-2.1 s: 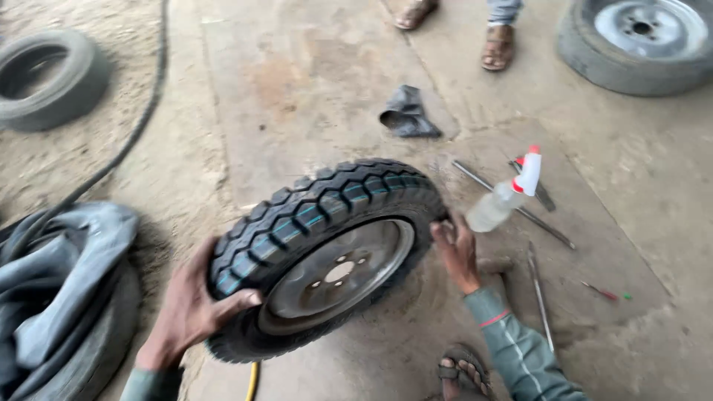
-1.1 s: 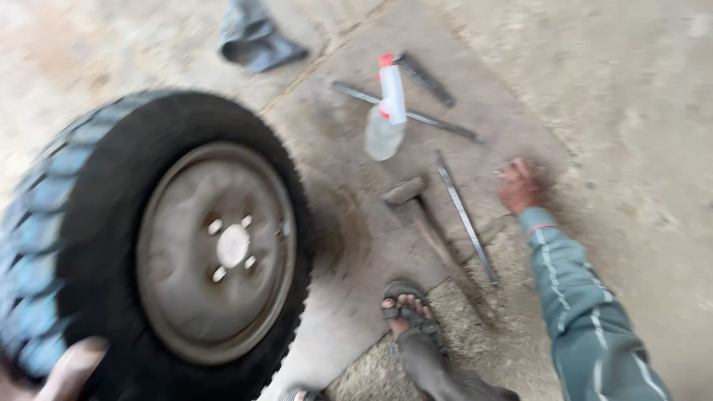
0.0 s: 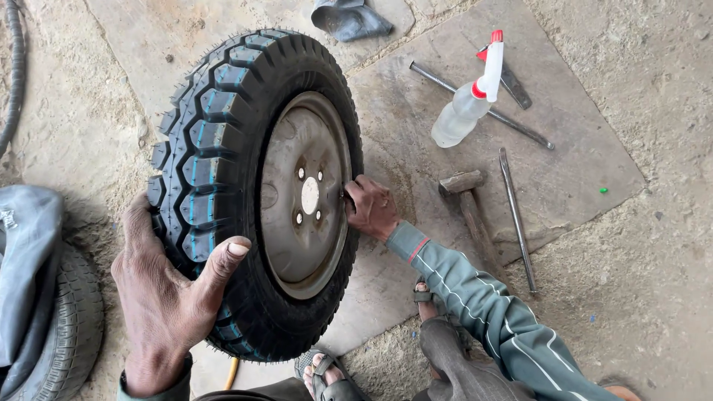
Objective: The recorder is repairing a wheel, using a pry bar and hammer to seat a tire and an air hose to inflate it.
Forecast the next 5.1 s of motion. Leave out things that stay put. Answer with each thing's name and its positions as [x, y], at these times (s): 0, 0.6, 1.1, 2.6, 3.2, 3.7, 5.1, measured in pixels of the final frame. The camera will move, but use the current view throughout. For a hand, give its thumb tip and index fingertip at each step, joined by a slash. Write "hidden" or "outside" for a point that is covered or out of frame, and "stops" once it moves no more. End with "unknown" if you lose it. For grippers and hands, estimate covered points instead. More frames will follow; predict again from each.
small red-handled valve tool: [346, 195] [348, 192] [356, 193] [361, 191] [354, 194] [351, 196] hidden
left hand: [250, 239]/[153, 194] [250, 235]/[158, 188] [246, 232]/[157, 189] [239, 235]/[151, 193] [237, 234]/[150, 193] [240, 236]/[155, 196] [204, 245]/[129, 215]
right hand: [347, 199]/[351, 192] [355, 193]/[351, 187] [360, 192]/[366, 193] [360, 195]/[363, 187] [357, 197]/[371, 202] [355, 198]/[368, 200] [519, 178]/[530, 181]

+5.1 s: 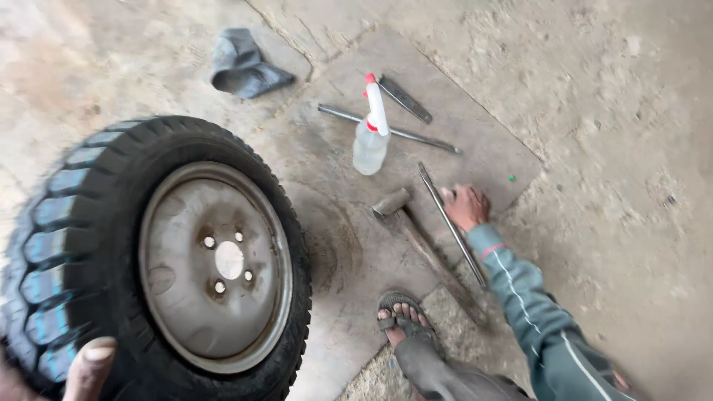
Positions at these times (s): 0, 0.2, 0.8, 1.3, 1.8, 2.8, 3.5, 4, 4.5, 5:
wheel with black blue-striped tire: [167, 262] [169, 272] [180, 319] [186, 353] [177, 364] [219, 304] [228, 297] [203, 321] [192, 371] [189, 381]
clear spray bottle with red and white trigger: [371, 136] [371, 136] [358, 211] [295, 323] [288, 345] [292, 365] [301, 368] [292, 347] [295, 350] [301, 357]
left hand: [120, 337]/[25, 326] [119, 313]/[6, 294] [125, 349]/[37, 264] [161, 371]/[100, 265] [164, 366]/[100, 269] [227, 253]/[156, 206] [247, 241]/[174, 198] [219, 304]/[121, 223] outside/[84, 334] [219, 389]/[104, 321]
right hand: [442, 191]/[453, 191] [405, 183]/[431, 143] [336, 191]/[329, 162] [270, 311]/[261, 277] [254, 335]/[243, 301] [259, 362]/[242, 341] [266, 364]/[243, 346] [265, 335]/[250, 307] [267, 335]/[259, 304] [271, 345]/[265, 315]

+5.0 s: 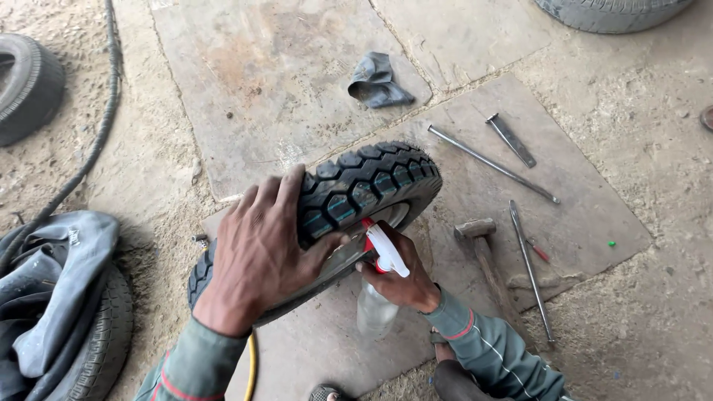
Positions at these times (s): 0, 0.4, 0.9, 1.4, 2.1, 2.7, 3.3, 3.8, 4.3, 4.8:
wheel with black blue-striped tire: [329, 228] [308, 240] [276, 247] [249, 266] [236, 269] [236, 272] [270, 220] [297, 169] [328, 139] [345, 136]
clear spray bottle with red and white trigger: [380, 285] [377, 286] [374, 296] [364, 309] [346, 297] [315, 298] [323, 288] [334, 262] [343, 257] [360, 276]
left hand: [348, 241]/[292, 166] [278, 272]/[227, 199] [285, 265]/[230, 189] [203, 295]/[131, 237] [175, 289]/[92, 248] [177, 301]/[123, 250] [234, 262]/[178, 207] [291, 190]/[232, 129] [361, 95]/[305, 39] [383, 103]/[342, 49]
right hand: [360, 266]/[363, 238] [357, 269]/[360, 248] [347, 280]/[348, 261] [337, 288]/[339, 272] [321, 281]/[321, 265] [289, 290]/[282, 266] [296, 280]/[285, 247] [307, 254]/[304, 230] [315, 246]/[308, 229] [334, 258]/[325, 238]

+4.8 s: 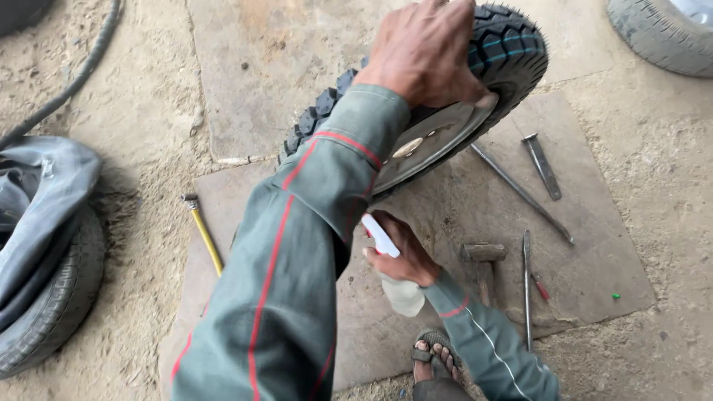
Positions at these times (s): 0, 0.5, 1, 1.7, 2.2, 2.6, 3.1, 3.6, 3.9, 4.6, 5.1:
wheel with black blue-striped tire: [429, 120] [424, 132] [399, 144] [432, 162] [420, 156] [424, 145] [444, 139] [454, 148] [459, 146] [421, 180] [346, 194]
clear spray bottle with red and white trigger: [396, 271] [530, 338] [486, 305] [423, 237] [401, 248] [385, 259] [383, 291] [395, 278] [425, 247] [413, 252] [388, 262]
left hand: [485, 93]/[458, 19] [487, 113]/[477, 42] [408, 115]/[399, 11] [433, 169]/[424, 60] [453, 151]/[437, 52] [489, 134]/[465, 40] [540, 120]/[496, 48] [557, 136]/[516, 52] [520, 148]/[496, 43] [414, 209]/[406, 81] [296, 231]/[251, 135]
right hand: [370, 246]/[366, 223] [522, 321]/[528, 284] [467, 289]/[476, 257] [405, 212]/[416, 189] [380, 218]/[391, 194] [360, 235]/[366, 215] [345, 260]/[355, 225] [377, 243]/[382, 219] [409, 217]/[420, 200] [393, 223]/[401, 190] [365, 234]/[371, 216]

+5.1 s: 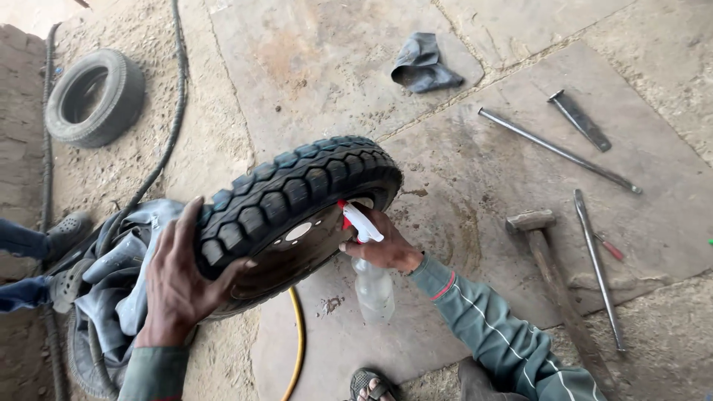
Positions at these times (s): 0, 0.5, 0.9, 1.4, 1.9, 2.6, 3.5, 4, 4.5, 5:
wheel with black blue-striped tire: [292, 223] [259, 242] [256, 238] [246, 225] [239, 238] [271, 189] [327, 86] [347, 59] [331, 96] [298, 113]
clear spray bottle with red and white trigger: [371, 270] [380, 273] [381, 282] [365, 292] [348, 248] [358, 242] [398, 194] [421, 196] [603, 192] [702, 136]
left hand: [252, 262]/[197, 198] [195, 316]/[131, 273] [195, 309]/[132, 272] [181, 283]/[122, 253] [184, 300]/[115, 270] [238, 274]/[166, 226] [330, 124]/[279, 36] [356, 96]/[307, 4] [301, 165]/[264, 128] [309, 171]/[240, 115]
right hand: [344, 248]/[348, 231] [350, 249]/[351, 217] [355, 245]/[361, 217] [342, 255]/[341, 235] [310, 229]/[311, 216] [308, 231]/[306, 213] [343, 174]/[345, 159] [361, 175]/[357, 158] [571, 144]/[593, 120] outside

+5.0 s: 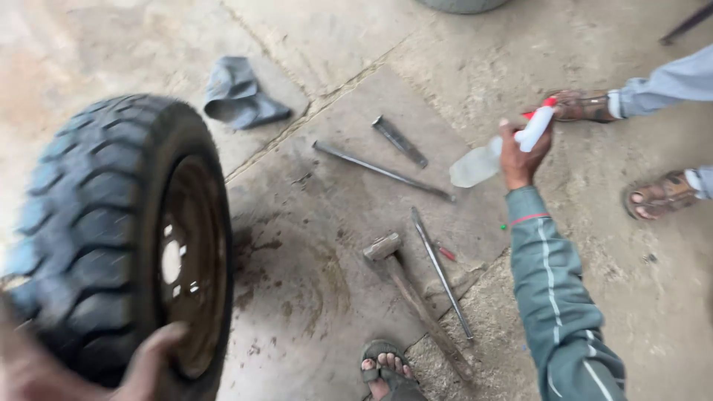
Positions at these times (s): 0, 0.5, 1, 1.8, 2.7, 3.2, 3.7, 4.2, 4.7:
wheel with black blue-striped tire: [123, 251] [250, 314] [265, 335] [255, 271] [280, 270] stops
clear spray bottle with red and white trigger: [496, 153] [513, 158] stops
air hose with yellow end: outside outside outside outside outside outside outside [402, 394] outside
left hand: [163, 315]/outside outside/[299, 301] outside [188, 310]/[121, 325] outside outside outside/[401, 376] [439, 394]/[431, 386] [387, 391]/[388, 388]
right hand: [503, 124]/[539, 102] [440, 277]/[418, 273] [352, 322]/[354, 281] [340, 292]/[361, 266] [297, 285]/[294, 250] [204, 347]/[189, 355] [450, 235]/[455, 240] [397, 253]/[406, 271] [289, 325]/[310, 318]

